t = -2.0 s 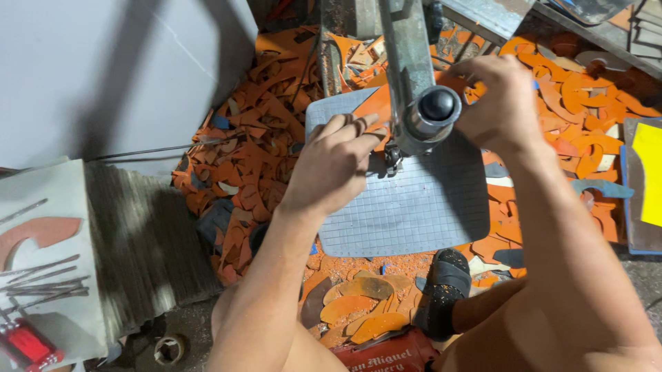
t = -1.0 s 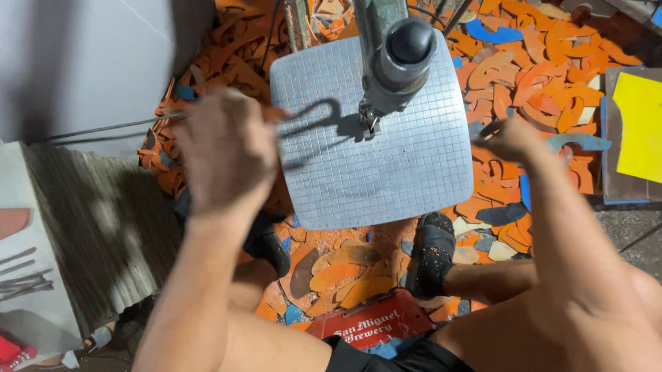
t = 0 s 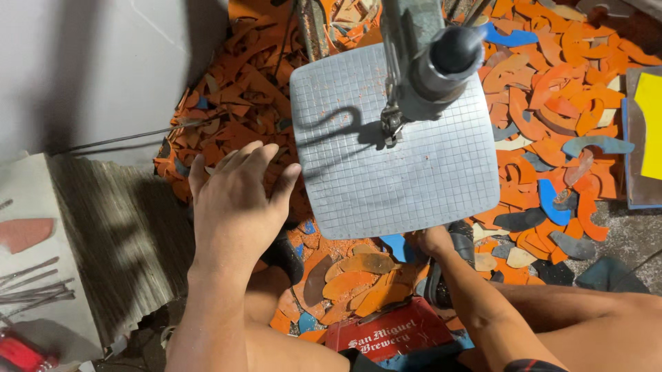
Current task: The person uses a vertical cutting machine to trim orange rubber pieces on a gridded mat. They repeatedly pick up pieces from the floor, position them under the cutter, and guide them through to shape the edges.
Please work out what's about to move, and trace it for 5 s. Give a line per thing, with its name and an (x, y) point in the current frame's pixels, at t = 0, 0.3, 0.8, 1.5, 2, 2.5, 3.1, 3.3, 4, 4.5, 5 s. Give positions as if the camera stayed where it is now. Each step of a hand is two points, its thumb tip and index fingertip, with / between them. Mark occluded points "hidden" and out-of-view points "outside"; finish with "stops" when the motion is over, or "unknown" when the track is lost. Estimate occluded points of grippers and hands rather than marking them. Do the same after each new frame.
wavy orange rubber piece: hidden hidden hidden (435, 170) (379, 175) (383, 169) (386, 167) (388, 164) (402, 156) stops
left hand: (296, 167)/(270, 148) (303, 171)/(276, 154) (301, 154)/(281, 143) (298, 167)/(288, 160) (353, 196)/(346, 155) (361, 181)/(350, 140) (363, 180)/(351, 141) (369, 182)/(352, 141) (387, 181)/(360, 155) (402, 184)/(366, 150) (410, 189)/(370, 150)
right hand: (415, 233)/(416, 230) (427, 224)/(428, 209) (370, 298)/(361, 285) (496, 144)/(501, 112) (447, 202)/(431, 185) (431, 193)/(427, 179) (434, 179)/(434, 168) (441, 167)/(444, 154) (455, 127)/(465, 120) (456, 106)/(465, 100) (451, 106)/(460, 97)

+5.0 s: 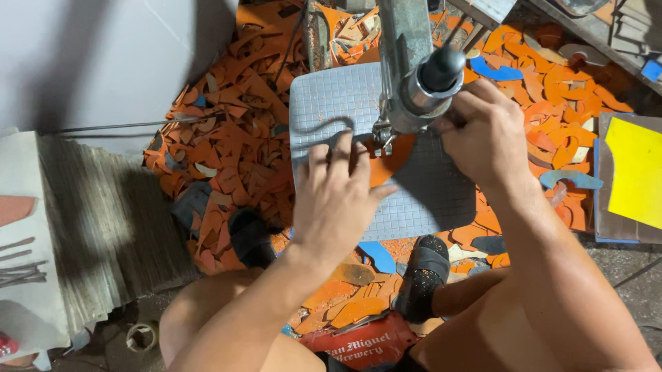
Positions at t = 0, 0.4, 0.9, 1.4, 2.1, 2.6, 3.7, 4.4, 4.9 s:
wavy orange rubber piece: (391, 160) (373, 172) (376, 174) (383, 165) (380, 149) (379, 142) (379, 137) (374, 130) (368, 122)
left hand: (396, 193)/(362, 153) (349, 212)/(351, 177) (368, 209)/(362, 175) (378, 206)/(372, 173) (388, 204)/(382, 165) (389, 195)/(385, 158) (374, 203)/(368, 165) (366, 195)/(363, 158) (373, 192)/(363, 157)
right hand: (439, 120)/(448, 112) (395, 206)/(397, 175) (399, 194)/(405, 168) (405, 178)/(409, 154) (410, 165)/(408, 142) (415, 158)/(407, 139) (408, 189)/(415, 179) (410, 179)/(416, 165) (411, 168)/(421, 157)

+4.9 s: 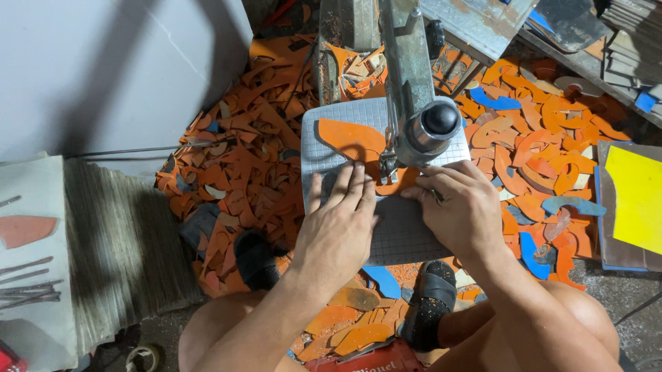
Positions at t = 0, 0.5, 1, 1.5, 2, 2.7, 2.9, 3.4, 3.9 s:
wavy orange rubber piece: (370, 148) (370, 144) (369, 142) (370, 140) (376, 108) (535, 173) (541, 174) hidden hidden
curved blue rubber piece: (383, 279) (383, 279) (383, 279) (383, 279) (383, 279) (383, 279) (383, 279) (383, 279) (345, 285)
left hand: (376, 213)/(366, 180) (372, 207)/(367, 175) (364, 205)/(362, 174) (365, 203)/(363, 168) (350, 170)/(361, 153) (267, 156)/(265, 128) (243, 152)/(204, 115) (309, 195)/(290, 162) (326, 217)/(303, 167)
right hand: (411, 191)/(421, 180) (413, 182)/(421, 172) (416, 177)/(414, 165) (427, 175)/(422, 161) (426, 160)/(425, 142) (549, 177)/(576, 186) (552, 189)/(569, 199) (401, 266)/(403, 255) (368, 271)/(368, 264)

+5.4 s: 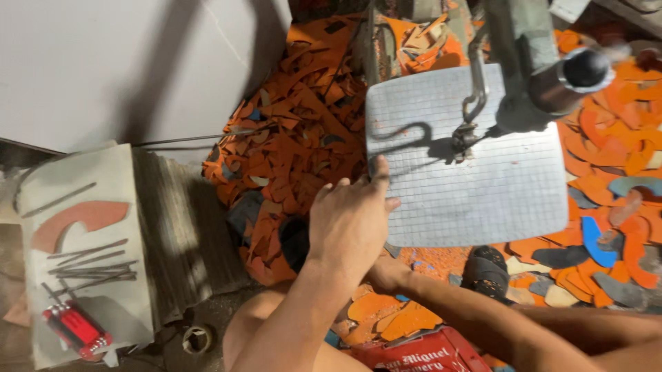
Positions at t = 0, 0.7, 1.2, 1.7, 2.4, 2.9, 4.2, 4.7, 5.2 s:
curved orange rubber piece with a wide end: hidden (471, 206) (489, 212) (542, 224) (481, 185) (468, 171) (459, 171) (458, 171) (454, 168)
left hand: (390, 197)/(380, 160) (406, 187)/(390, 164) (468, 246)/(446, 210) (498, 233)/(495, 217) (443, 220)/(440, 190) (442, 205)/(437, 183) (433, 195)/(428, 172) (423, 186)/(422, 169) (413, 169)/(415, 155)
right hand: (368, 280)/(351, 272) (502, 249)/(491, 227) (502, 244)/(517, 241) (511, 239)/(519, 213) (528, 209)/(513, 178) (505, 183)/(499, 154) (511, 179)/(494, 154) (491, 186)/(494, 161) (484, 190)/(489, 168)

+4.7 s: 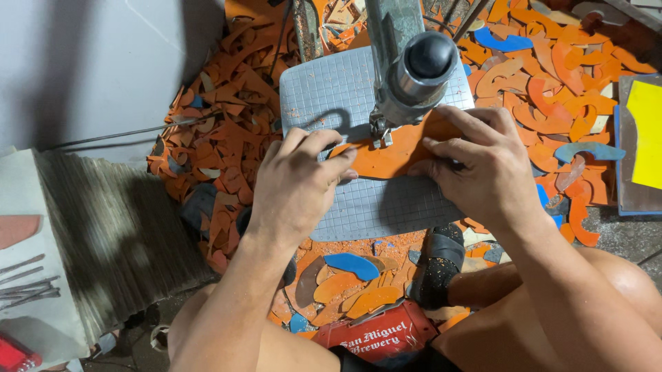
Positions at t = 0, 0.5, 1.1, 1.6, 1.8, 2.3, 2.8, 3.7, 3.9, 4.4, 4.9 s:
left hand: (354, 175)/(352, 156) (344, 157)/(345, 142) (341, 144)/(336, 124) (341, 145)/(327, 130) (360, 170)/(338, 154) (396, 205)/(355, 159) (398, 198)/(356, 155) (374, 162)/(351, 133) (369, 152)/(352, 126) (364, 145)/(360, 133) (411, 197)/(365, 157)
right hand: (428, 169)/(428, 143) (420, 174)/(422, 150) (403, 173)/(419, 156) (407, 179)/(421, 154) (446, 183)/(434, 152) (455, 177)/(441, 153) (454, 178)/(439, 157) (425, 195)/(423, 177) (411, 194)/(416, 181) (399, 198)/(405, 185) (436, 176)/(424, 157)

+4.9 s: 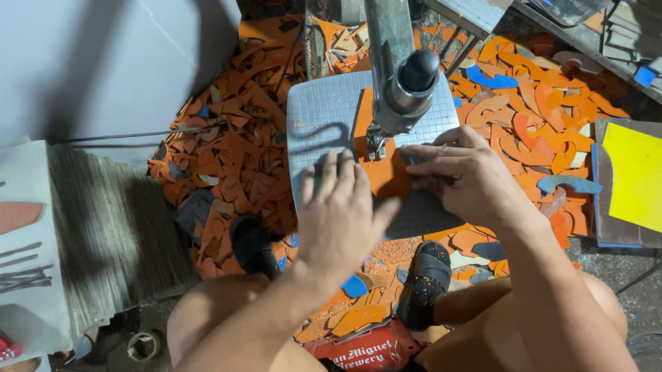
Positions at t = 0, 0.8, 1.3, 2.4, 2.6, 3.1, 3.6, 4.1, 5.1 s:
curved orange rubber piece with a wide end: (378, 153) (376, 152) (372, 143) (368, 130) (368, 129) (367, 123) (367, 120) (366, 117) (360, 89)
left hand: (397, 202)/(357, 164) (378, 201)/(356, 155) (373, 192)/(353, 145) (364, 173)/(354, 132) (360, 169)/(355, 131) (359, 161)/(354, 126) (355, 150)/(351, 120) (358, 146)/(352, 119) (332, 108)/(336, 65)
right hand: (421, 184)/(410, 167) (421, 185)/(402, 164) (405, 181)/(397, 165) (397, 173)/(393, 150) (396, 173)/(392, 152) (408, 177)/(391, 154) (399, 172)/(390, 150) (396, 166)/(388, 144) (432, 123)/(435, 85)

